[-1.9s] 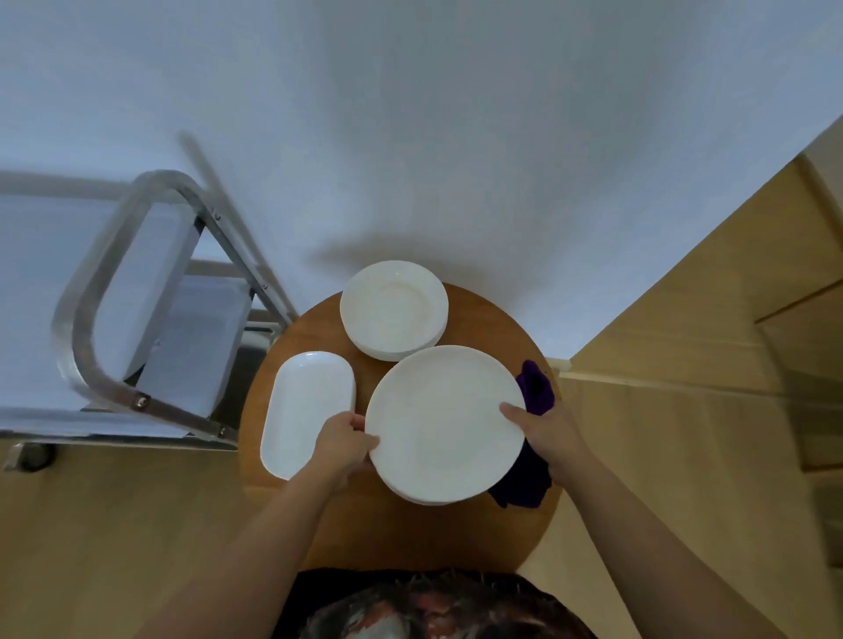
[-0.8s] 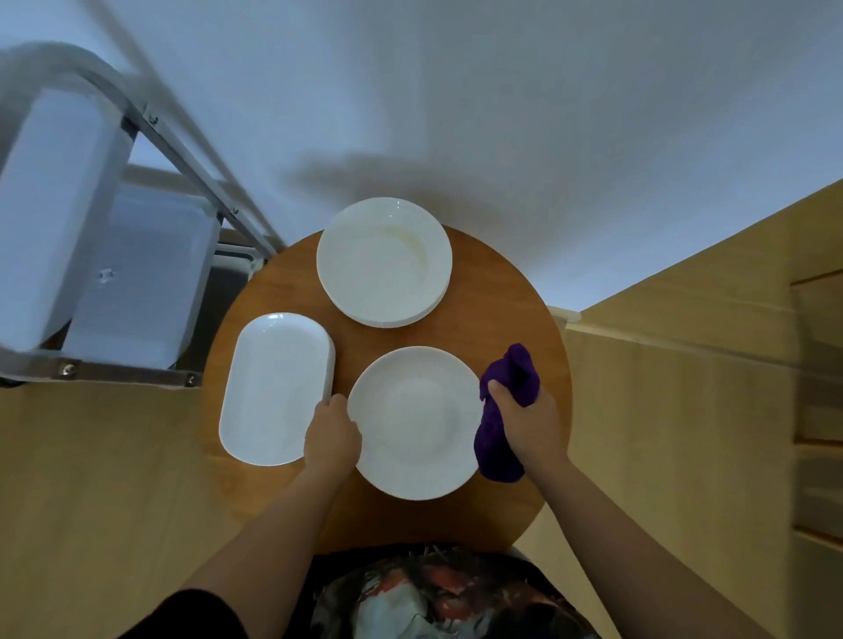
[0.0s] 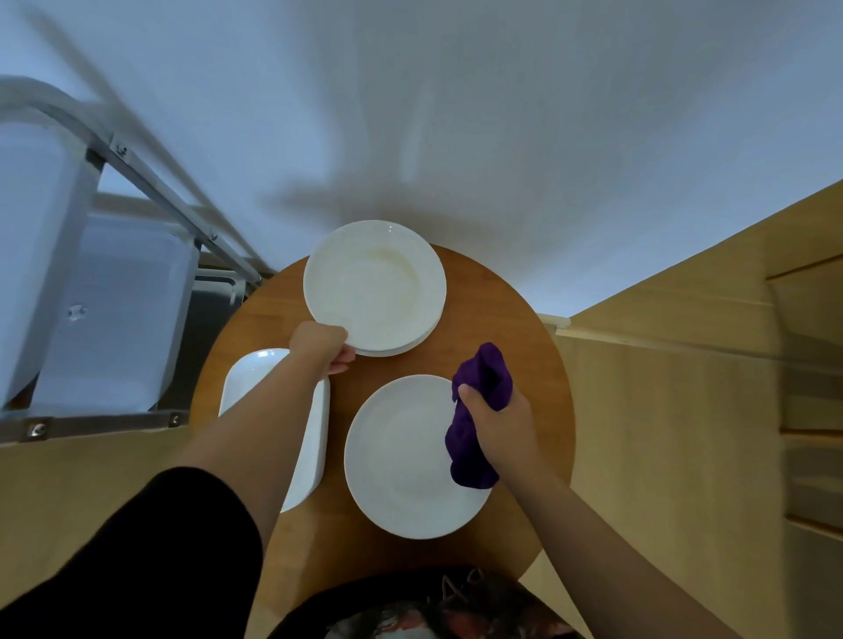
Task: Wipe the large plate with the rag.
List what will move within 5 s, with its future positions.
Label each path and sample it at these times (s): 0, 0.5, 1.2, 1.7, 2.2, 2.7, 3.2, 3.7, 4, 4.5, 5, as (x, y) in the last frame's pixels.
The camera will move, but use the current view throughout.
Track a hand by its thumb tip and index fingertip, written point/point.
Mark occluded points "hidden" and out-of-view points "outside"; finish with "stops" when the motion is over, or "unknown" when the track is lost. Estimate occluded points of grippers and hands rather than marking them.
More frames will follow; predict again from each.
purple rag: (476, 414) (493, 419) (521, 447) (579, 585) (345, 568) (427, 493) (389, 524) outside outside (282, 636) (431, 584)
large round white plate: (375, 285) (360, 295) (401, 374) (369, 437) (409, 542) (357, 460) (361, 417) (295, 503) (332, 426) (279, 542) (295, 427)
left hand: (340, 335)/(339, 335) (323, 341)/(313, 312) (293, 405)/(287, 380) (151, 398)/(266, 390) (216, 433)/(326, 458) (89, 413)/(212, 413) (100, 391)/(245, 369) (50, 347)/(206, 338) (96, 371)/(177, 378) (192, 408)/(96, 561) outside
right hand: (462, 382)/(472, 373) (483, 385)/(491, 383) (494, 424)/(510, 374) outside/(482, 542) outside/(213, 604) (337, 533)/(409, 395) (368, 585)/(308, 549) outside outside/(447, 516) outside/(222, 534) (373, 637)/(535, 383)

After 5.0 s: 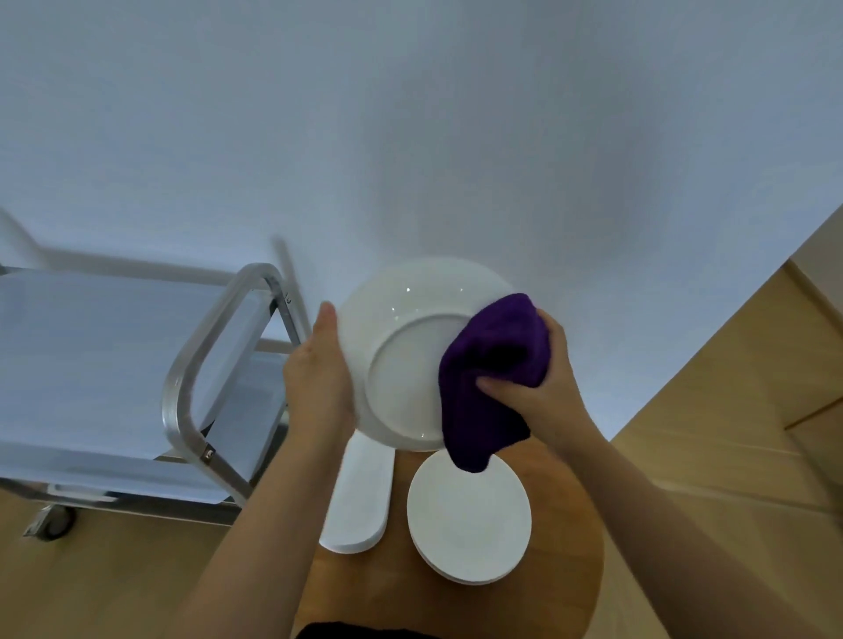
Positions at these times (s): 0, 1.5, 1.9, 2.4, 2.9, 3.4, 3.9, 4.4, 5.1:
purple rag: (490, 374) (477, 372) (469, 464) (568, 431) (562, 428) (617, 488) (589, 550) (558, 561) (556, 523)
large round white plate: (432, 354) (437, 379) (432, 393) (475, 434) (493, 466) (510, 484) (490, 487) (472, 512) (466, 518)
left hand: (326, 301)/(350, 343) (441, 332)/(436, 333) (425, 345)/(417, 339) (483, 408)/(471, 405) (496, 421)/(505, 404) (530, 445)/(528, 436) (507, 544)/(514, 520) (423, 527)/(420, 522) (421, 520)/(419, 528)
right hand: (473, 381)/(516, 304) (461, 339)/(486, 298) (457, 455)/(454, 421) (586, 391)/(592, 373) (565, 432)/(562, 393) (630, 440)/(622, 437) (565, 500)/(562, 493) (535, 515)/(545, 501) (540, 484)/(552, 473)

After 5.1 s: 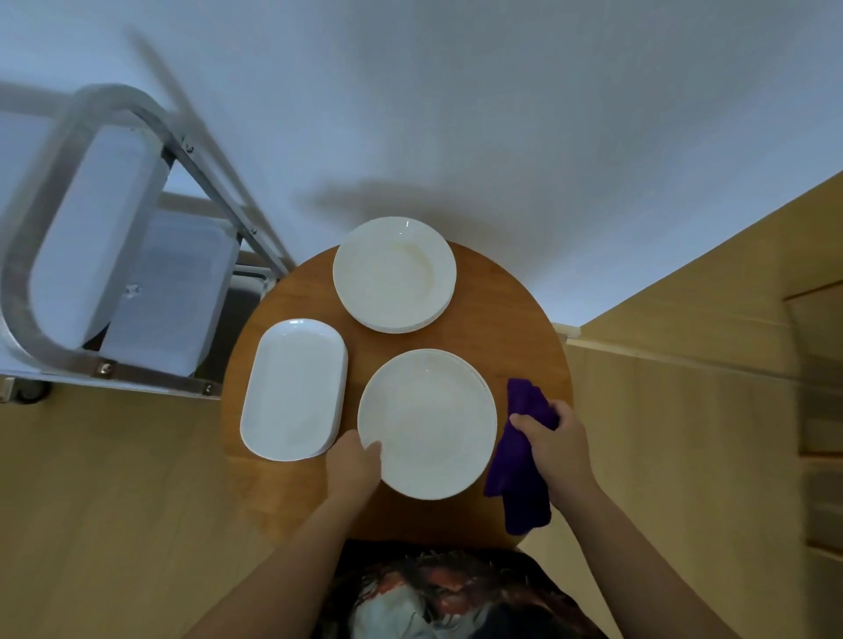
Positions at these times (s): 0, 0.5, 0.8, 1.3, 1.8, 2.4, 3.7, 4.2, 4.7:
purple rag: (520, 457) (491, 445) (468, 404) (458, 382) (486, 345) (509, 428) (414, 490) (375, 474) (441, 363)
large round white plate: (394, 273) (394, 273) (395, 271) (392, 272) (403, 277) (394, 405) (375, 409) (412, 421) (394, 429)
left hand: (373, 434)/(370, 440) (378, 377)/(363, 405) (371, 307)/(363, 323) (363, 309)/(361, 310) (355, 314)/(359, 304) (288, 334)/(327, 340) (244, 357)/(333, 342) (288, 340)/(371, 352) (267, 344)/(345, 336)
right hand: (508, 412)/(524, 400) (480, 403)/(500, 387) (460, 365)/(480, 352) (454, 343)/(475, 331) (498, 319)/(497, 306) (484, 399)/(514, 365) (384, 547)/(344, 522) (284, 565)/(259, 433) (381, 401)/(354, 304)

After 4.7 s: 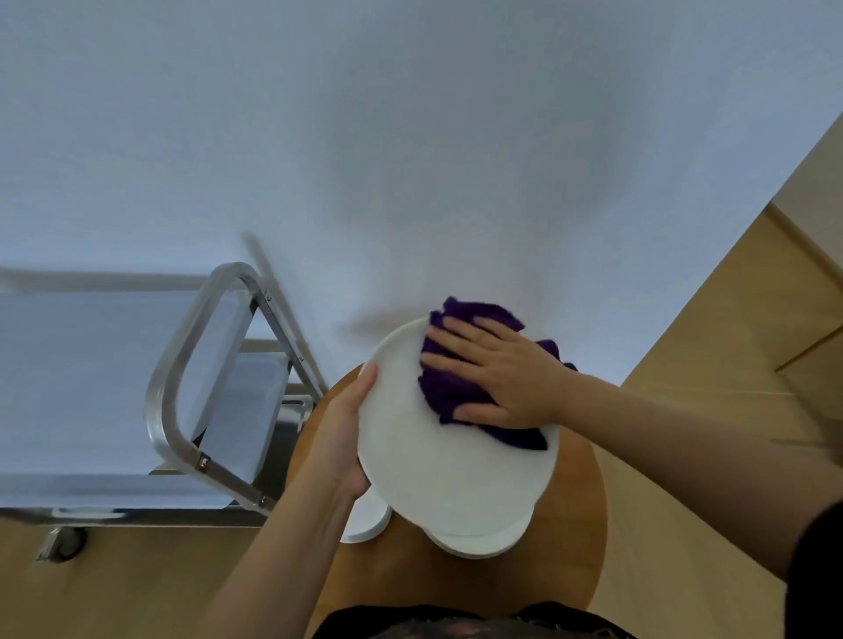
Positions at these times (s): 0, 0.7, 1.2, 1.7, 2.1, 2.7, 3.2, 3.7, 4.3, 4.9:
purple rag: (481, 375) (411, 430) (526, 407) (428, 388) (484, 346) (521, 381) (491, 408) (425, 337) (473, 429) (546, 448)
large round white plate: (457, 426) (442, 397) (434, 394) (409, 432) (417, 360) (445, 410) (421, 379) (423, 388) (415, 378) (467, 463)
left hand: (381, 365)/(420, 365) (377, 347)/(393, 375) (350, 365)/(372, 374) (370, 345)/(363, 392) (304, 313)/(340, 344) (374, 330)/(416, 344) (376, 324)/(389, 331) (388, 326)/(414, 334) (361, 346)/(375, 343) (506, 475)/(500, 456)
right hand: (447, 406)/(422, 348) (413, 445)/(404, 405) (496, 382)/(491, 358) (402, 413)/(412, 299) (459, 345)/(491, 280) (496, 363)/(498, 318) (482, 386)/(489, 366) (418, 359)/(403, 325) (469, 480)/(462, 439) (541, 420)/(537, 400)

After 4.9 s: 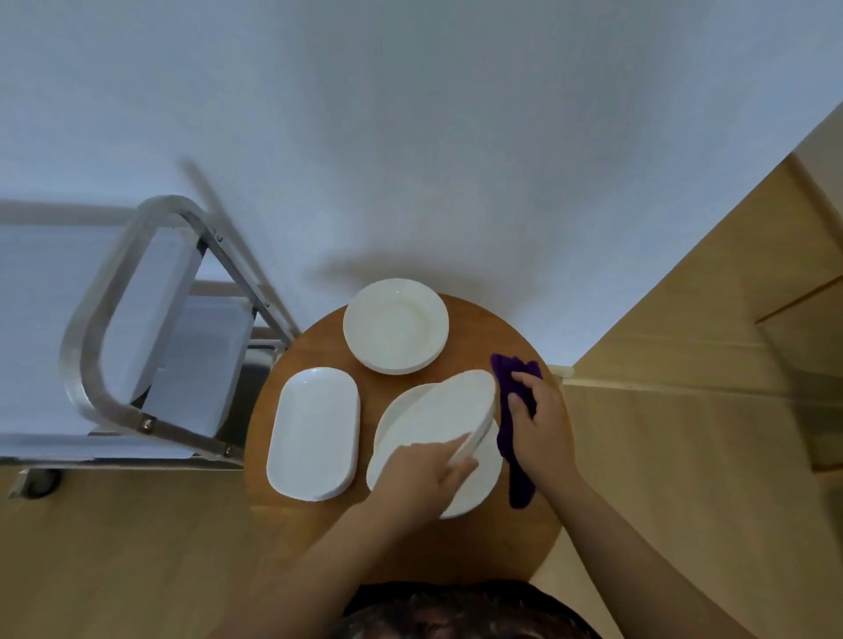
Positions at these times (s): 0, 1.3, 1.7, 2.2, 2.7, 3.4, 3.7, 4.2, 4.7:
purple rag: (516, 422) (461, 385) (451, 363) (465, 358) (481, 350) (474, 348) (420, 315) (367, 412) (386, 363)
large round white plate: (432, 432) (440, 455) stops
large round white plate: (395, 324) (395, 324) (397, 324) (391, 319) (417, 317) (405, 370) (440, 397) (390, 363) (386, 356)
left hand: (471, 452)/(466, 428) (376, 353)/(374, 367) (368, 358)/(370, 367) (364, 345)/(357, 337) (372, 356)/(374, 332) (320, 325)/(352, 321) (336, 338)/(378, 338) (281, 313)/(341, 315) (295, 294)/(343, 299)
right hand: (514, 392)/(511, 369) (457, 361)/(457, 343) (446, 340)/(447, 323) (463, 328)/(486, 313) (465, 324)/(484, 311) (472, 345)/(498, 307) (406, 295)/(425, 274) (359, 443)/(326, 408) (383, 327)/(407, 297)

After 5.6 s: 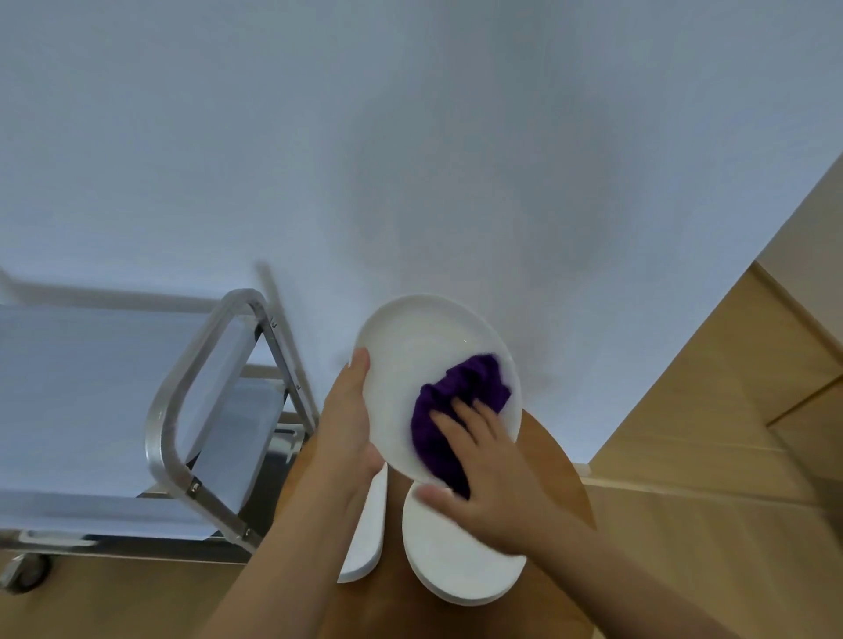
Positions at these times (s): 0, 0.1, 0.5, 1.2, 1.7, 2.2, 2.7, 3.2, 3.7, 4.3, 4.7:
purple rag: (457, 411) (429, 426) (528, 375) (456, 362) (469, 425) (525, 426) (471, 431) (463, 399) (514, 509) (557, 486) (533, 490)
large round white plate: (439, 391) (446, 398) (450, 377) (402, 413) (413, 429) (448, 419) (430, 391) (431, 382) (436, 444) (468, 512) (463, 517)
left hand: (368, 347)/(400, 353) (385, 350)/(415, 374) (348, 346)/(346, 359) (376, 337)/(350, 384) (380, 356)/(356, 403) (386, 359)/(420, 371) (402, 352)/(412, 354) (437, 350)/(437, 356) (432, 407)/(430, 410) (497, 569)/(502, 528) (506, 599)/(496, 549)
right hand: (410, 484)/(426, 399) (390, 514)/(402, 422) (473, 398)/(488, 344) (432, 392)/(424, 363) (446, 434)/(466, 327) (513, 391)/(507, 364) (475, 403)/(481, 400) (463, 372)/(456, 370) (510, 492)/(505, 483) (562, 463)/(562, 457) (534, 470)/(535, 467)

